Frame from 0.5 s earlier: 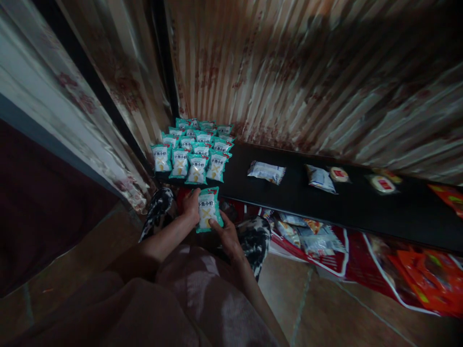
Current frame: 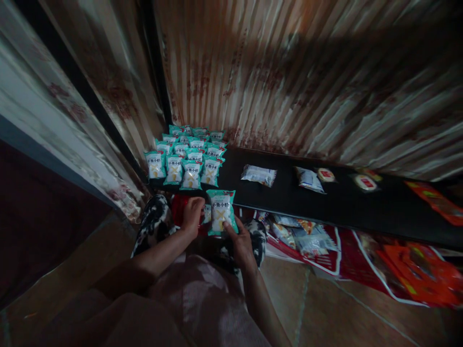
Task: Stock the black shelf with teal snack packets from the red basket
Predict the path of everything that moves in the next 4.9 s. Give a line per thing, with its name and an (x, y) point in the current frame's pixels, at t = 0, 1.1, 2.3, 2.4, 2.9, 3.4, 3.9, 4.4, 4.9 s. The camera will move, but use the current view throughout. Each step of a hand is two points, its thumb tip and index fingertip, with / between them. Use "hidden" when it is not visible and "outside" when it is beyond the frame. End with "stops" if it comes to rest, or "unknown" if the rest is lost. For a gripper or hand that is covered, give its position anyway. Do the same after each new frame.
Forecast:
teal snack packet: (221, 212) (217, 195) (216, 202) (213, 201) (217, 196) (234, 187) (231, 189) (234, 187) (234, 181)
left hand: (205, 199)/(204, 200) (215, 188)/(217, 189) (207, 189)/(211, 193) (207, 190)/(209, 193) (218, 199)/(212, 199) (223, 193)/(220, 189) (228, 196)/(225, 192) (228, 193)/(224, 187) (228, 191)/(224, 182)
right hand: (226, 221)/(228, 213) (219, 222)/(221, 206) (223, 213)/(224, 207) (221, 214)/(228, 206) (221, 214)/(227, 201) (234, 194)/(242, 187) (237, 190)/(236, 188) (238, 194)/(237, 189) (236, 192)/(239, 182)

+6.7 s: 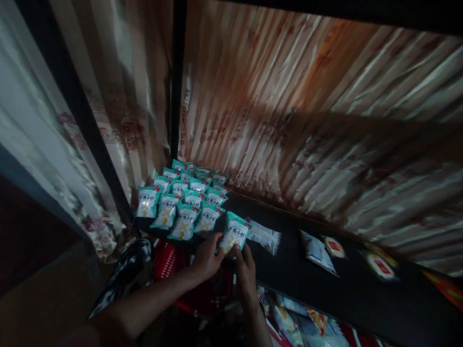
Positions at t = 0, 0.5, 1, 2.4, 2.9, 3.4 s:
teal snack packet: (234, 234) (238, 224) (249, 221) (234, 194) stops
left hand: (220, 249)/(223, 235) (227, 244)/(230, 229) (237, 238)/(239, 226) (236, 210)/(239, 203) unknown
right hand: (237, 245)/(237, 238) (244, 229)/(240, 224) unknown

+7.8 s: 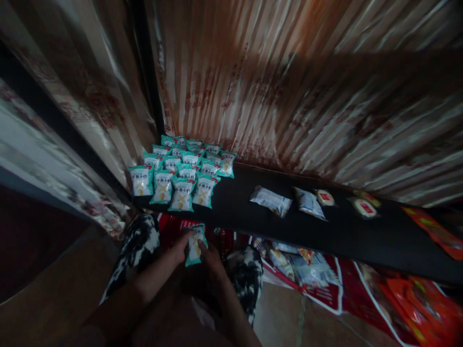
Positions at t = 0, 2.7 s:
right hand: (200, 241)/(197, 243) (195, 266)/(186, 248)

